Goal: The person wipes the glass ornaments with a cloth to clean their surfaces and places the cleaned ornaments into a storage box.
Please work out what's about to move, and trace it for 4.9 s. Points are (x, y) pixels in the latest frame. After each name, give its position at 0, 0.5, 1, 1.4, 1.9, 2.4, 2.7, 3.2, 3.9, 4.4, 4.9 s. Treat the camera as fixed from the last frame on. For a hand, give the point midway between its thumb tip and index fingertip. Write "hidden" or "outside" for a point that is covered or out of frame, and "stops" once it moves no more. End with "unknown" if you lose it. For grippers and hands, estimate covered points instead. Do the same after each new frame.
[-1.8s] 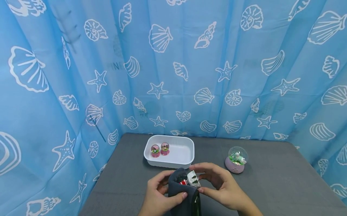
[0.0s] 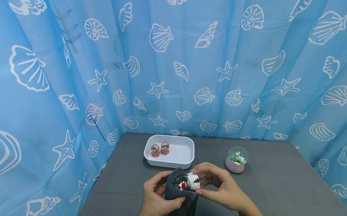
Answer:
small Santa snow globe with white base: (188, 182) (189, 182) (191, 183) (193, 185) (196, 183) (201, 176) (200, 178) (200, 180) (196, 181) (193, 179) (189, 180)
right hand: (200, 180) (201, 183) (202, 184) (198, 181) (200, 180) (204, 172) (204, 174) (205, 177) (202, 177) stops

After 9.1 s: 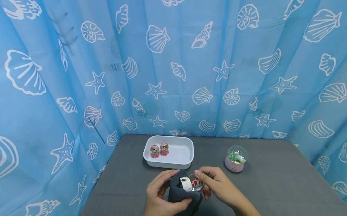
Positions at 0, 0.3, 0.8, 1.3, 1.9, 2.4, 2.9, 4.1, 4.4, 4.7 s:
dark gray cloth: (181, 195) (181, 195) (180, 194) (180, 193) (179, 191) (178, 190) (175, 189) (171, 189) stops
small Santa snow globe with white base: (191, 184) (192, 184) (192, 182) (191, 178) (199, 169) (196, 167) (194, 165) (182, 154) (180, 152) (179, 151)
left hand: (187, 184) (188, 184) (186, 182) (184, 180) (183, 180) (181, 180) (178, 179) (173, 180) stops
right hand: (199, 177) (200, 177) (200, 173) (201, 172) (207, 164) (202, 163) (198, 162) (184, 151) (182, 149) (181, 147)

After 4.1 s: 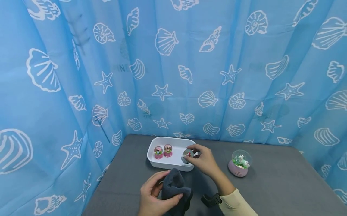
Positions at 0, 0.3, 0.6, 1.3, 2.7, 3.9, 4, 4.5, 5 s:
small Santa snow globe with white base: (188, 156) (185, 154) (184, 152) (180, 149) stops
right hand: (189, 153) (186, 151) (185, 149) (180, 147) (178, 145) (226, 142) (233, 143) (248, 151) (249, 162)

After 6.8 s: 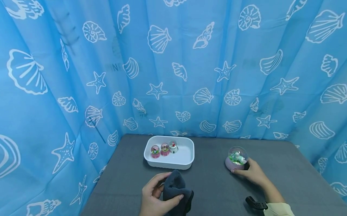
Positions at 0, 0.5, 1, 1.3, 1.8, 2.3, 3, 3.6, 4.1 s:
large snow globe with pink base: (236, 160) (229, 157) (224, 156) (217, 164) (208, 177) (202, 181) (196, 178) (192, 176) (191, 178)
right hand: (239, 164) (236, 160) (232, 158) (225, 166) (216, 176) (210, 179) (205, 175) (202, 172) (201, 171)

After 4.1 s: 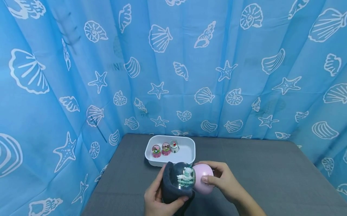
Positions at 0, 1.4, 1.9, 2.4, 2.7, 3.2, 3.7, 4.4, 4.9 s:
large snow globe with pink base: (192, 177) (190, 178) (188, 178) (187, 178) (186, 177) (186, 177) (187, 177) (184, 177) (183, 176)
left hand: (179, 180) (177, 180) (176, 178) (175, 177) (174, 176) (175, 177) (176, 176) (174, 177) (173, 175)
right hand: (202, 170) (201, 174) (200, 178) (201, 175) (199, 173) (201, 171) (201, 178) (201, 173) (200, 171)

